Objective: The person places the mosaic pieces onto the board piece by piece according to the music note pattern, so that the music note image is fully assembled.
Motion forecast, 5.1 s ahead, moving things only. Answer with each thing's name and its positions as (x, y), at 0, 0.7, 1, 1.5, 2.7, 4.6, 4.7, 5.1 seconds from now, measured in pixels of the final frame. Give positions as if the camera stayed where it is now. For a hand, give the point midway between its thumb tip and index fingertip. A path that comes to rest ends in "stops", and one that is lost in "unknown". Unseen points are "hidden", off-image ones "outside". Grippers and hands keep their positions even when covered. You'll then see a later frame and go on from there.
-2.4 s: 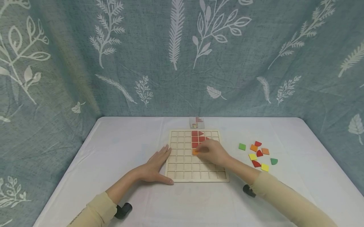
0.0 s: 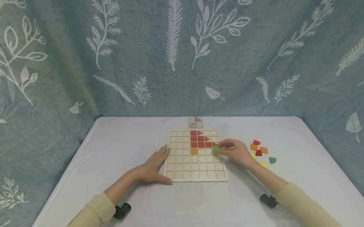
light green square tile: (217, 148) (194, 158) stops
orange square tile: (254, 147) (254, 147) (254, 147) (254, 147) (255, 150) (193, 169) stops
right hand: (209, 148) (188, 158) (189, 158) (209, 157) (245, 149) (186, 169) (186, 169) (200, 163)

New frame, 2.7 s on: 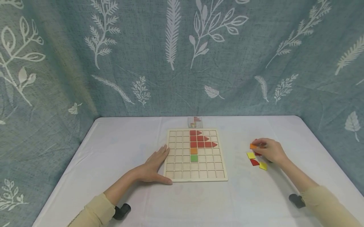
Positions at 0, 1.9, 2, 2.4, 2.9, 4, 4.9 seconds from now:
orange square tile: (254, 146) (194, 166) stops
red quarter-circle tile: (254, 162) (254, 162) (254, 162) (254, 162) hidden (249, 163) (208, 167)
right hand: (244, 146) (187, 167) (187, 167) (201, 160) (237, 155) (240, 162) (200, 167)

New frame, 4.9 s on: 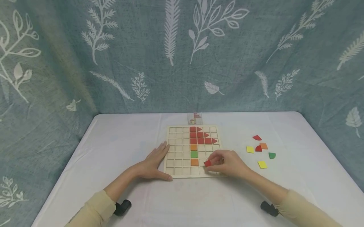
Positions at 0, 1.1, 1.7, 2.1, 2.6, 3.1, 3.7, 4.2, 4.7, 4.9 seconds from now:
red quarter-circle tile: (208, 163) (194, 170) stops
yellow square tile: (250, 149) (250, 149) (251, 149) (251, 149) (249, 149) (228, 151) (194, 161) (186, 162) stops
right hand: (200, 164) (188, 167) (221, 153) (239, 149) (240, 148) (220, 151) (188, 162) (181, 164) (203, 158) (214, 158)

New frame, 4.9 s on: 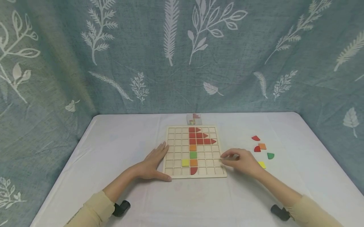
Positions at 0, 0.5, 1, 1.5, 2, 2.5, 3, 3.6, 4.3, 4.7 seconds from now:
yellow square tile: (262, 165) (262, 165) (261, 164) (250, 163) (219, 164) (190, 172) (185, 170) stops
right hand: (213, 158) (239, 160) (251, 163) (241, 161) (212, 163) (184, 172) (181, 171) (212, 156) (249, 145) (252, 145)

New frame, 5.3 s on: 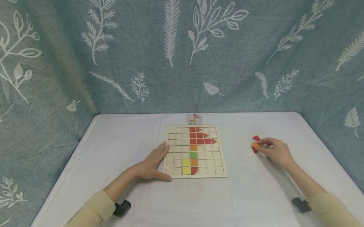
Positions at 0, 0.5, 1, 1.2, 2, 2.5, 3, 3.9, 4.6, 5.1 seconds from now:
orange square tile: (255, 146) (231, 145) (204, 153) (195, 157) (177, 162) stops
green quarter-circle tile: (271, 155) (271, 155) (271, 155) (271, 155) (271, 155) (271, 155) (271, 155) (271, 155) (266, 155) (247, 152)
right hand: (247, 145) (223, 145) (197, 152) (187, 155) (172, 163) (191, 159) (220, 155) (261, 153) (259, 155) (239, 152)

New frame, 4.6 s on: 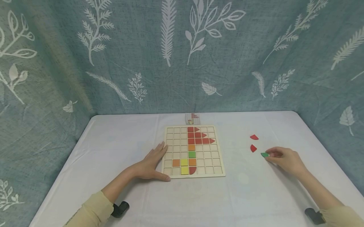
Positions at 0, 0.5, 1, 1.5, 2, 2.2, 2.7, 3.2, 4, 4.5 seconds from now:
green quarter-circle tile: (264, 154) (245, 152) (206, 158) (179, 170) stops
right hand: (257, 154) (237, 152) (199, 158) (173, 170) (169, 170) (169, 170) (184, 163) (223, 149) (244, 146) (243, 148)

